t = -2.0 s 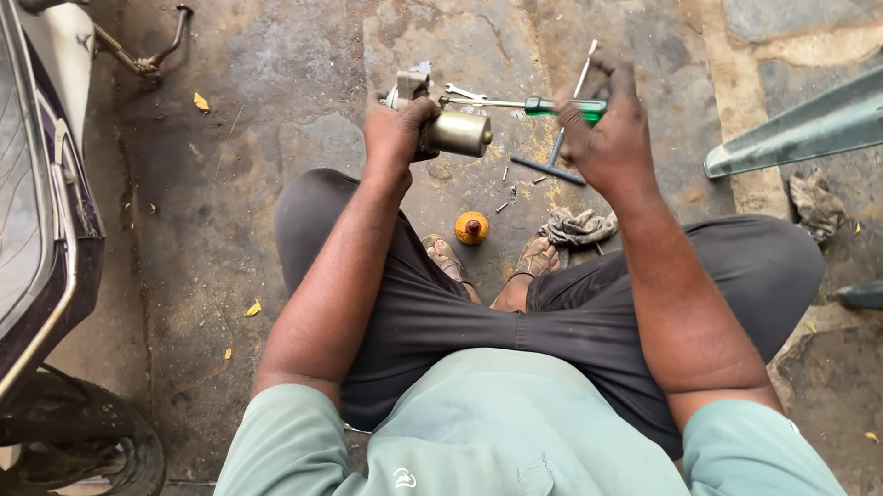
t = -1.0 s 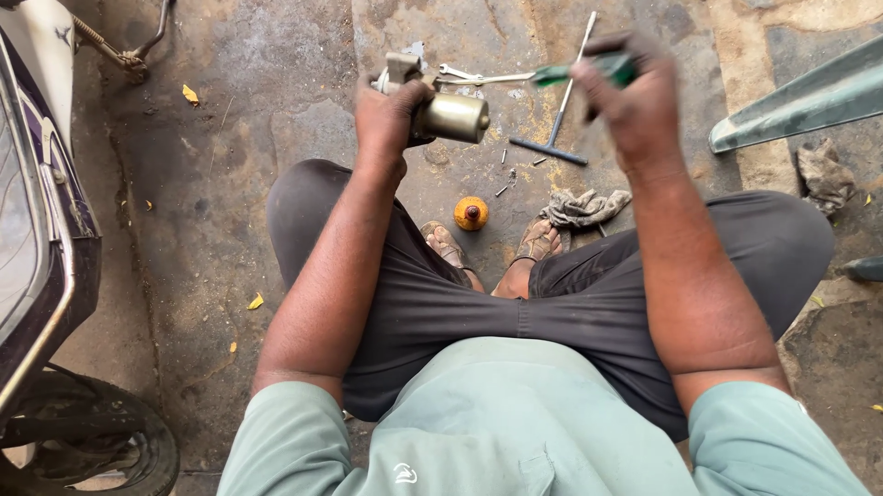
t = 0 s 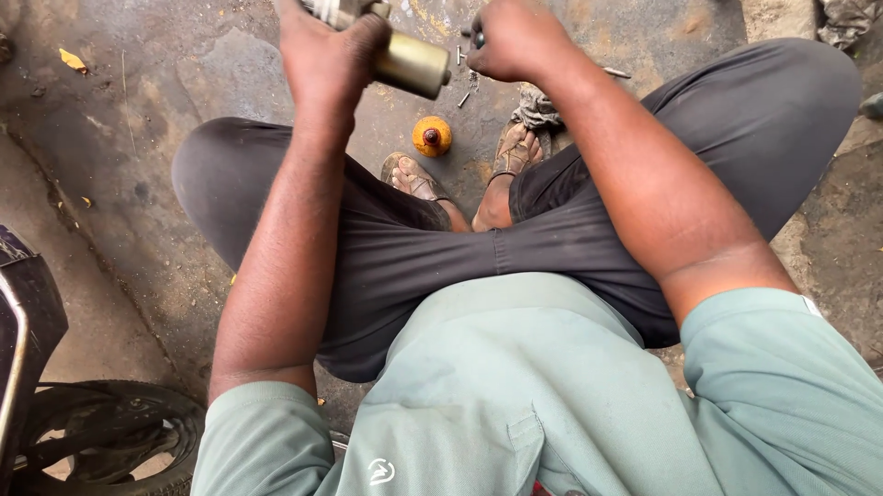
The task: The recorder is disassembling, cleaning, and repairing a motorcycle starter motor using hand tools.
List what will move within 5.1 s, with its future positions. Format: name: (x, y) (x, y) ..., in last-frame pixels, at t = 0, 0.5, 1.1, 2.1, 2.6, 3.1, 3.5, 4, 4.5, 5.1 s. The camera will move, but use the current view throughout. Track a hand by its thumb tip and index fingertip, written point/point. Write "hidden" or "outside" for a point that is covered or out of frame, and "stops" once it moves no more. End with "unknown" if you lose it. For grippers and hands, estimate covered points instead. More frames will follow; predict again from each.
grey starter motor brush housing: (338, 11) (332, 8) (318, 11) (315, 26) (327, 13) (336, 24) (373, 26) (381, 18) (372, 26) (370, 33)
brass-coloured cylindrical motor casing: (410, 65) (404, 47) (401, 38) (545, 108) (536, 107) hidden hidden hidden hidden (489, 65)
green-handled screwdriver: (477, 37) (463, 61) (453, 37) (587, 126) (541, 101) (431, 42) (422, 47) (431, 30) (437, 28) (428, 20)
left hand: (378, 27)/outside (364, 12)/outside outside outside outside outside outside outside outside (349, 6)/(375, 0)
right hand: (470, 59)/(477, 38) (400, 83)/(411, 45) (398, 73)/(402, 37) (543, 111)/(540, 83) (541, 100)/(546, 82) (386, 95)/outside (363, 97)/outside (384, 82)/outside (400, 66)/outside (460, 7)/outside

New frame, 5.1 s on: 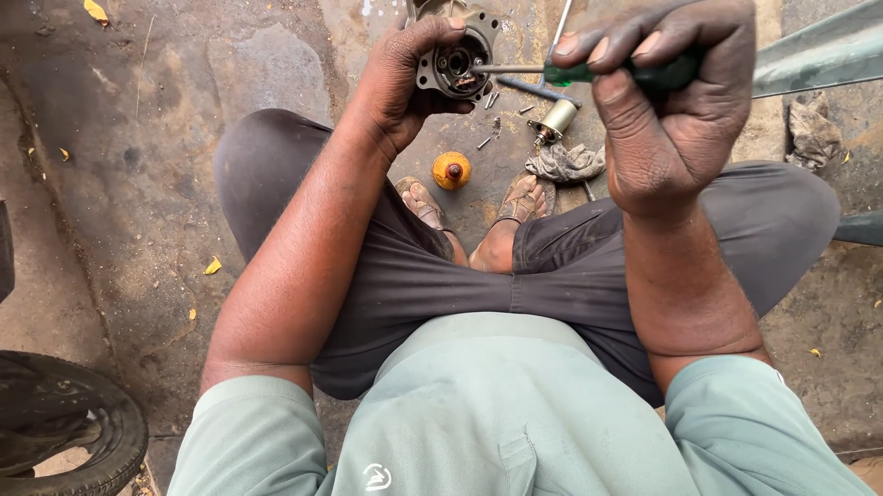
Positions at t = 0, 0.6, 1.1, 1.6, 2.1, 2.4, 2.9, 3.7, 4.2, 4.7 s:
grey starter motor brush housing: (455, 58) (442, 48) (352, 7) outside outside (370, 7) (361, 25) (365, 24) stops
green-handled screwdriver: (568, 72) (572, 42) (503, 45) (475, 96) (467, 97) (459, 81) (490, 41) stops
left hand: (449, 29)/(466, 29) (436, 21)/(440, 6) outside outside outside (391, 9)/outside outside outside stops
right hand: (602, 68)/(655, 53) (604, 33)/(634, 18) (533, 64)/(528, 26) (473, 105)/(457, 64) (468, 104)/(453, 72) (465, 107)/(451, 70) (519, 29)/(534, 16) (507, 55)/(539, 5) (512, 51)/outside (516, 42)/outside

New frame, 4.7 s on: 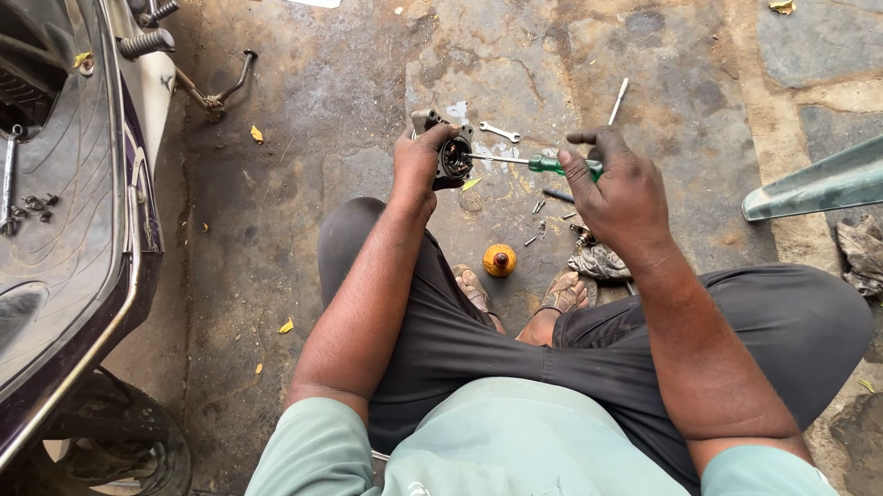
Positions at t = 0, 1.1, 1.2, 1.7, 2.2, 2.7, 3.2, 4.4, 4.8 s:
right hand: (555, 162)/(584, 128) (567, 164)/(608, 100) (568, 163)/(613, 98) (570, 160)/(605, 105) (565, 161)/(593, 106) (559, 170)/(597, 111) (557, 161)/(590, 107) (560, 174)/(595, 102) (555, 165)/(584, 124)

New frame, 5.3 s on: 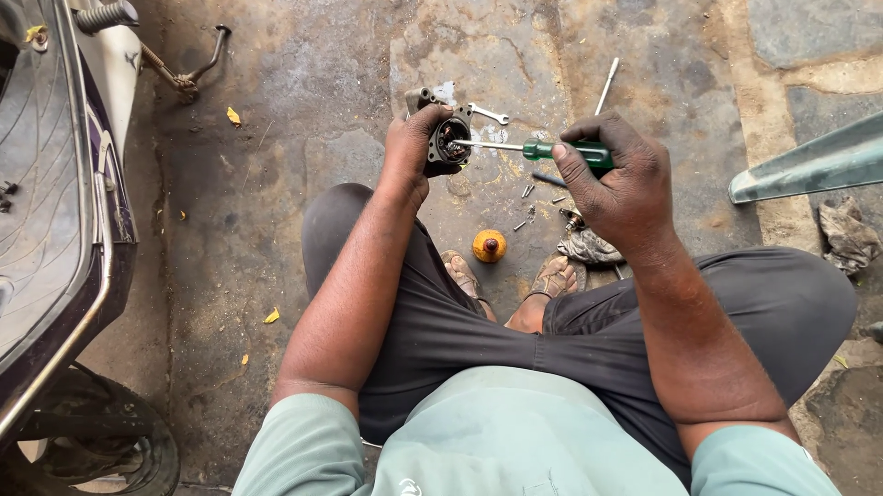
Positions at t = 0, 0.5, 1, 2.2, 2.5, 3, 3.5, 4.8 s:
green-handled screwdriver: (534, 149) (567, 123) (571, 172) (580, 188) (579, 188) (568, 201) (557, 212) (530, 176)
left hand: (444, 107)/(443, 107) (428, 101)/(436, 105) (427, 98)/(438, 104) (421, 99)/(423, 102) (424, 102)/(422, 104) (422, 99)/(421, 104) (430, 94)/(430, 96) (430, 96)/(430, 100)
right hand: (559, 148)/(572, 138) (603, 117)/(612, 123) (581, 171)/(586, 164) (591, 177)/(604, 179) (580, 175)/(601, 176) (557, 194)/(558, 197) (516, 230)/(518, 234) (531, 168)/(532, 172)

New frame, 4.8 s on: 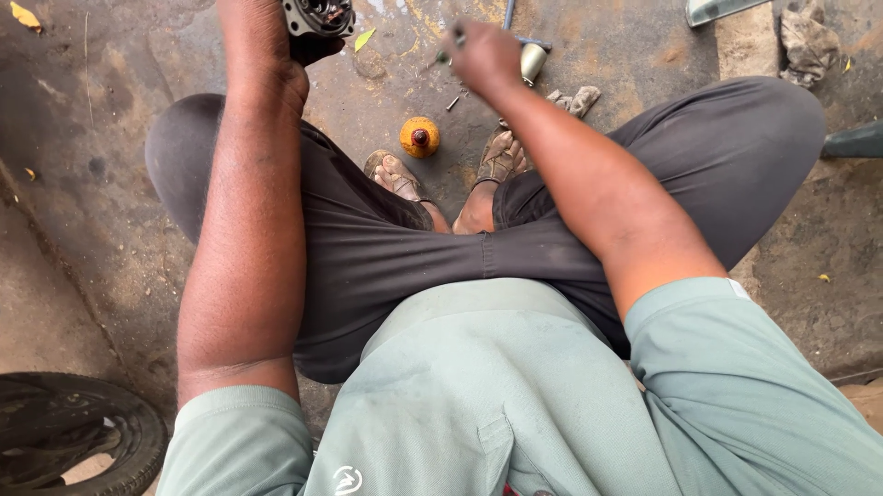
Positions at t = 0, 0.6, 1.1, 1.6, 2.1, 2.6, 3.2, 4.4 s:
grey starter motor brush housing: (320, 14) (314, 15) (320, 13) (306, 6) (332, 13) (335, 11) (326, 9) (268, 5)
green-handled screwdriver: (447, 52) (462, 46) (462, 8) outside (377, 6) (378, 7) outside (371, 27)
right hand: (446, 41)/(449, 46) (471, 19)/(481, 30) outside outside (418, 19)/outside (419, 22)/outside outside (376, 34)/(394, 20)

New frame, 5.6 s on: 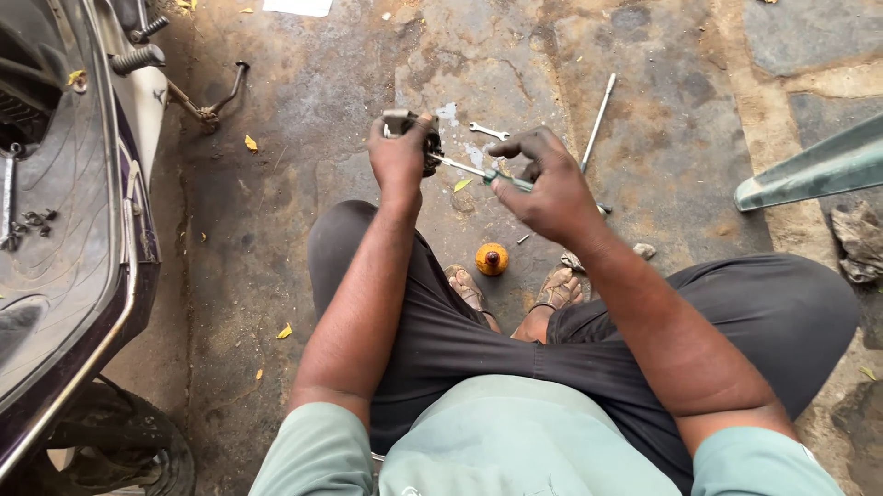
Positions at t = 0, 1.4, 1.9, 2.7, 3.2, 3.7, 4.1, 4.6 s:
grey starter motor brush housing: (415, 138) (413, 153) (415, 152) (419, 149) (425, 145) (433, 140) stops
green-handled screwdriver: (493, 176) (487, 172) (494, 162) (497, 161) (504, 160) (508, 151) stops
left hand: (429, 119)/(410, 119) (420, 130)/(404, 130) (421, 129)/(406, 128) (425, 125)/(414, 127) (438, 120)/(425, 122) (439, 116)/(432, 118) stops
right hand: (495, 185)/(493, 156) (486, 181)/(503, 153) (497, 179)/(516, 135) (504, 171)/(517, 123) (519, 156)/(544, 111) (518, 160)/(553, 100) (529, 146)/(558, 97) (537, 148)/(557, 99)

